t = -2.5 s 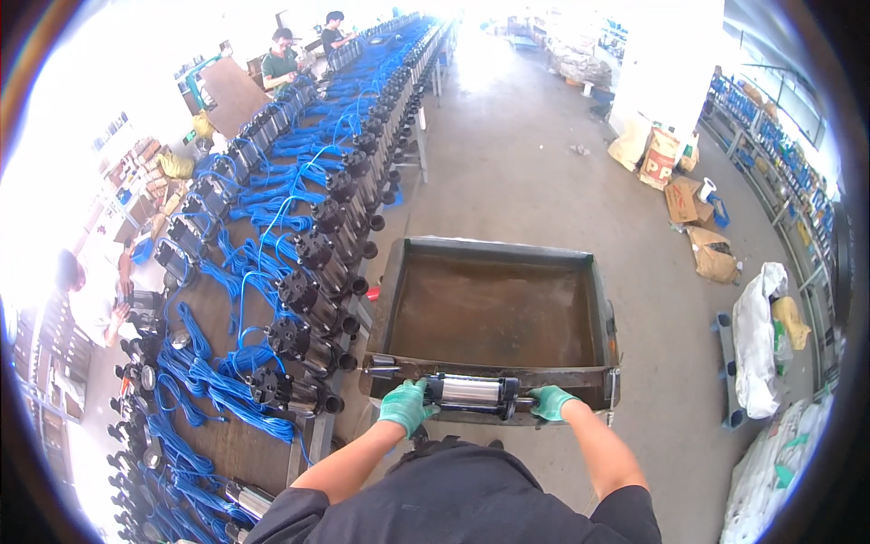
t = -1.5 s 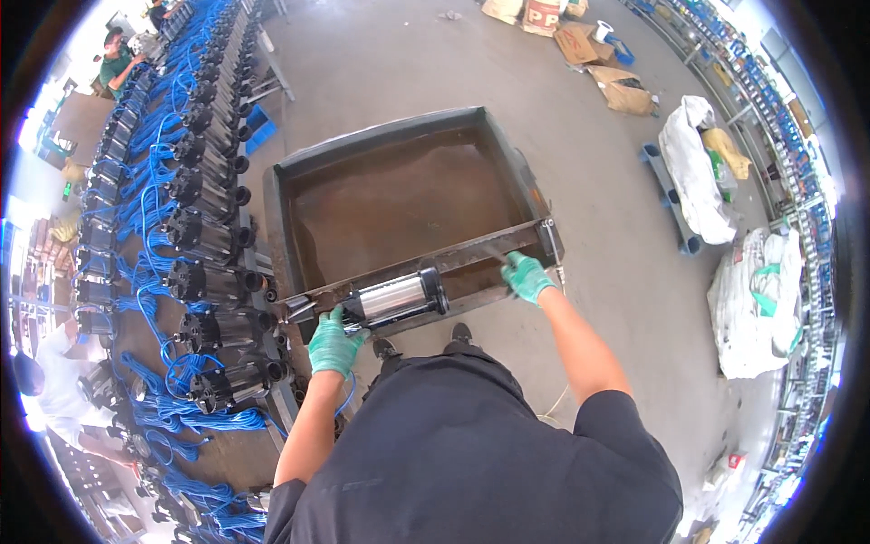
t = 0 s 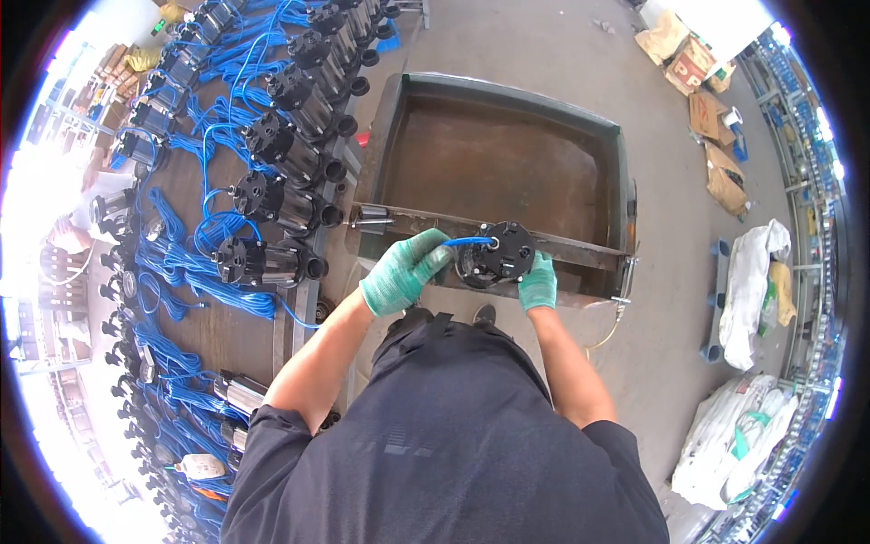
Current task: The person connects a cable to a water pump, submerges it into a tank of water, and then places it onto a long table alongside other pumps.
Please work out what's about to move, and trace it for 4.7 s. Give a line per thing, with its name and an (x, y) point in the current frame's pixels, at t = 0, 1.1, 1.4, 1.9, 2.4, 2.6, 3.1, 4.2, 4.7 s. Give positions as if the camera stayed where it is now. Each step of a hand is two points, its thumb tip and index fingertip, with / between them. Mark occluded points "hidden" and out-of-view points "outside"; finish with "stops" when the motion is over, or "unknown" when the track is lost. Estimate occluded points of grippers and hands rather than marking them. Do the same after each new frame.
steel and black water pump: (495, 256) (455, 252) (455, 255) (469, 251) (464, 250) (455, 255) (255, 354) (242, 361) (242, 361)
bundled blue power cable: (228, 292) (220, 292) (229, 297) (227, 293) (134, 392) (137, 457) (151, 519) (185, 330) (185, 330)
left hand: (449, 249)/(447, 256) (364, 239)/(371, 249) (342, 288)/(338, 282) (264, 287)/(246, 306) (164, 406)/(156, 383) (175, 470)/(155, 442) (175, 536)/(146, 500) (219, 287)/(220, 280) (227, 244)/(249, 239)
right hand: (524, 261)/(527, 251) (519, 251)/(518, 240) (517, 245)/(511, 233) (527, 247)/(529, 228) (521, 246)/(510, 229) (514, 254)/(501, 245) (295, 348)/(295, 342) (490, 322)/(496, 317) (509, 339)/(510, 338)

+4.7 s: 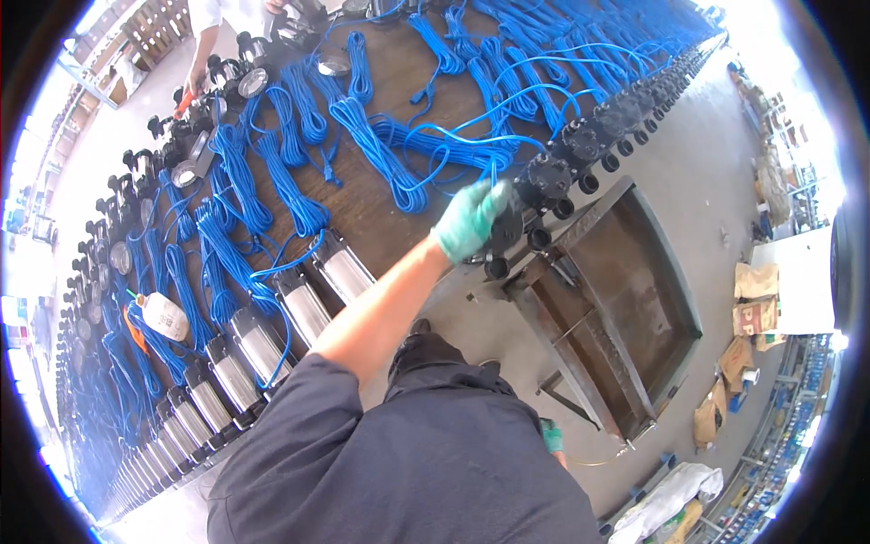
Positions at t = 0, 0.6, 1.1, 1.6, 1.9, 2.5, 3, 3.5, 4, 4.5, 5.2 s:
steel and black water pump: (500, 228) (578, 354) (585, 348) (580, 342) (580, 337) stops
metal tube fitting with T-handle: hidden hidden hidden hidden hidden (613, 400) (599, 380) (602, 381) (601, 381) stops
left hand: (512, 196)/(516, 207) (588, 302)/(588, 312) (551, 294)/(538, 301) (570, 339)/(563, 304) (573, 339)/(564, 304) (575, 342)/(563, 301) (570, 338)/(558, 291) (572, 338)/(566, 304) (569, 335)/(564, 303) (567, 334)/(557, 294) (571, 340)/(560, 293)
right hand: (541, 420)/(539, 418) (600, 399)/(601, 380) (627, 370)/(630, 368) (616, 426)/(619, 429) (617, 439)/(619, 445) (622, 413)/(621, 410) (609, 390)/(610, 384) (611, 390)/(611, 384) (618, 388)/(610, 382) (619, 383)/(602, 392) (615, 381)/(595, 390)

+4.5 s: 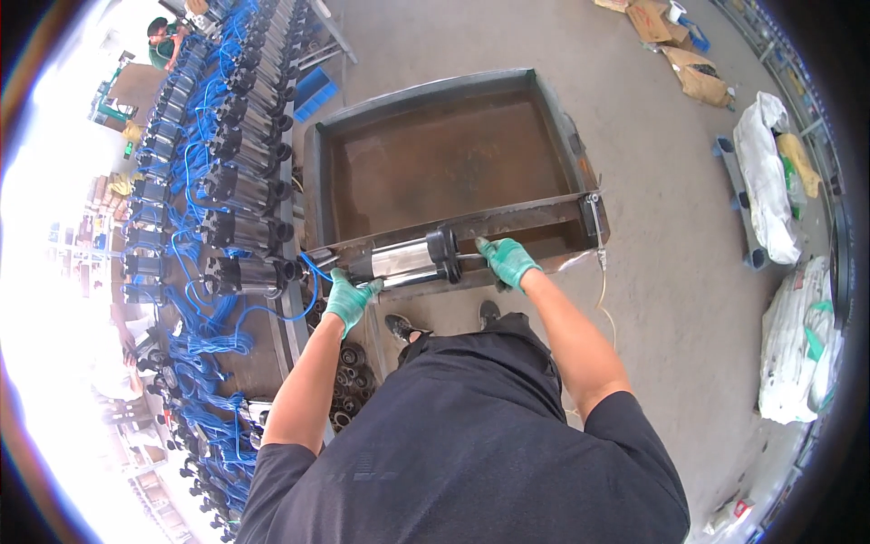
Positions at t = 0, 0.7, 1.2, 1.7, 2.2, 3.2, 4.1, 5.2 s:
metal air nozzle with hose: (597, 224) (597, 224) (597, 224) (597, 224) (597, 224) (597, 224) (598, 219) (518, 273)
right hand: (477, 240)/(485, 261) (487, 236)/(489, 262) (488, 247)/(487, 236) (483, 234)/(489, 256) (488, 244)/(487, 241) (489, 263)/(486, 231) (587, 234)/(608, 233) (511, 239)/(501, 244)

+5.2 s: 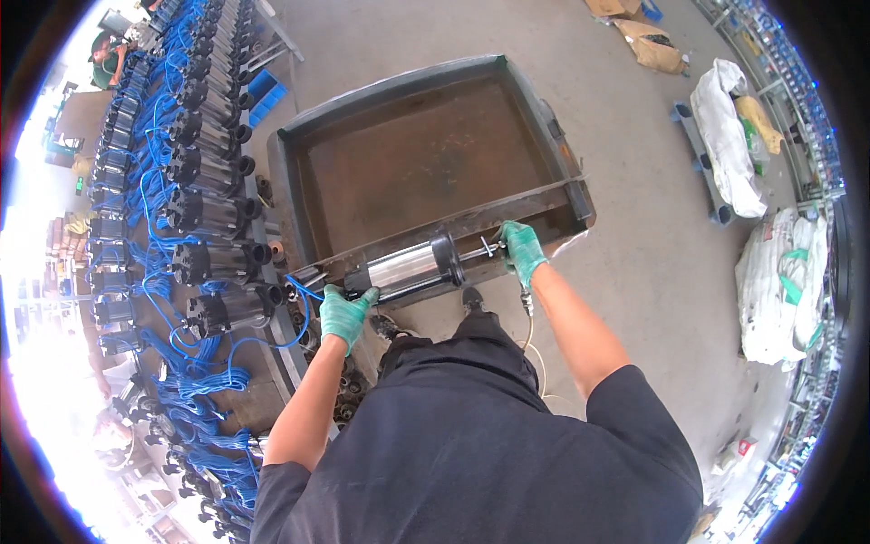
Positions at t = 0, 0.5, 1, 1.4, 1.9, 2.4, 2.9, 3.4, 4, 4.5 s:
metal tube fitting with T-handle: (311, 280) (311, 280) (311, 280) (311, 280) (311, 280) (315, 280) (316, 299) (337, 294) stops
metal air nozzle with hose: (517, 265) (517, 266) (582, 195) (575, 194) (583, 208) stops
left hand: (376, 292)/(346, 289) (375, 290)/(347, 284) (374, 290)/(338, 284) (333, 296)/(323, 292) (306, 304)/(302, 288) (303, 292)/(305, 279) (299, 297)/(302, 291) (321, 292)/(330, 291) (321, 284)/(329, 277) (332, 296)/(331, 279)
right hand: (505, 232)/(496, 238) (505, 231)/(498, 237) (579, 191)/(585, 187) (555, 177)/(567, 166) (423, 222)/(426, 215) unknown

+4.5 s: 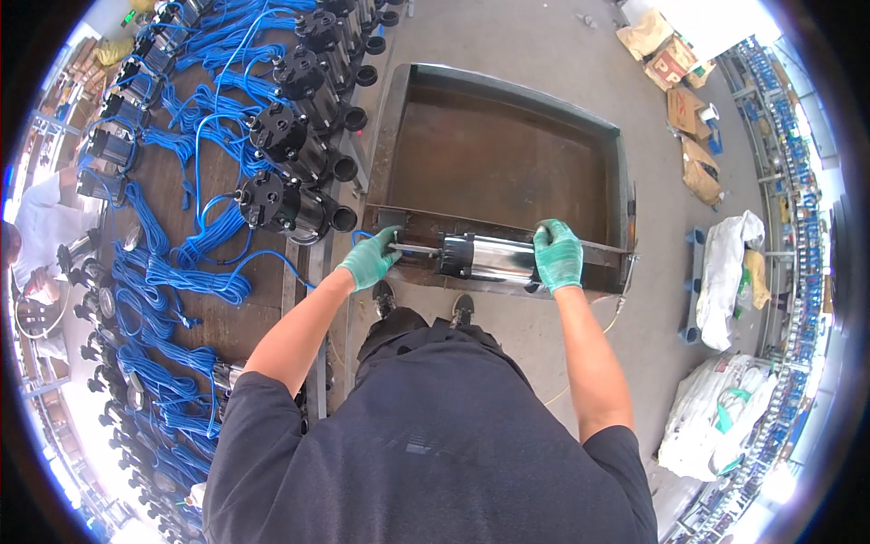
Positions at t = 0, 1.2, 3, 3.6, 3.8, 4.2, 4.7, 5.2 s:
left hand: (402, 249)/(403, 231) (403, 250)/(405, 236) (387, 252)/(385, 237) (396, 245)/(396, 236) (391, 260)/(386, 256) (392, 252)/(381, 244) (397, 250)/(397, 238) (392, 249)/(395, 240)

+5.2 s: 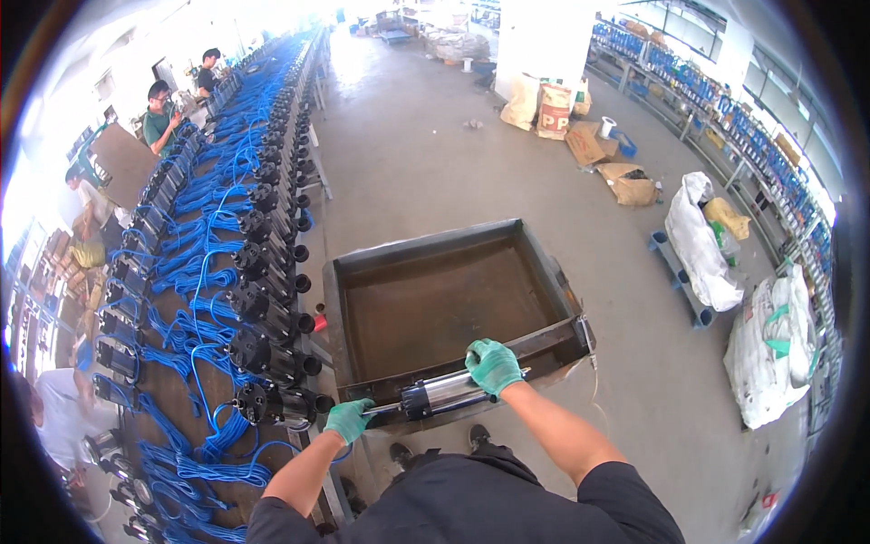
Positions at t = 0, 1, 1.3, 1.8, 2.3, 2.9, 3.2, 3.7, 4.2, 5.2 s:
metal air nozzle with hose: (587, 336) (561, 325) (424, 408) (347, 440) (355, 438) (354, 438) (355, 438) (415, 400) (595, 340) (574, 337)
left hand: (373, 413)/(373, 406) (387, 422)/(375, 403) (405, 387)/(399, 372) (327, 406)/(337, 417) (346, 399)/(354, 409) (351, 400)/(356, 409) (351, 400)/(356, 410) (369, 365)/(381, 365) (363, 437)/(361, 431) (350, 478)/(346, 477)
right hand: (471, 354)/(474, 353) (553, 355)/(549, 352) (432, 431)/(426, 413) (468, 366)/(467, 359) (470, 359)/(471, 357) (470, 360)/(470, 357) (470, 361)/(469, 358) (444, 416)/(440, 396) (599, 357)/(602, 353) (486, 371)/(483, 367)

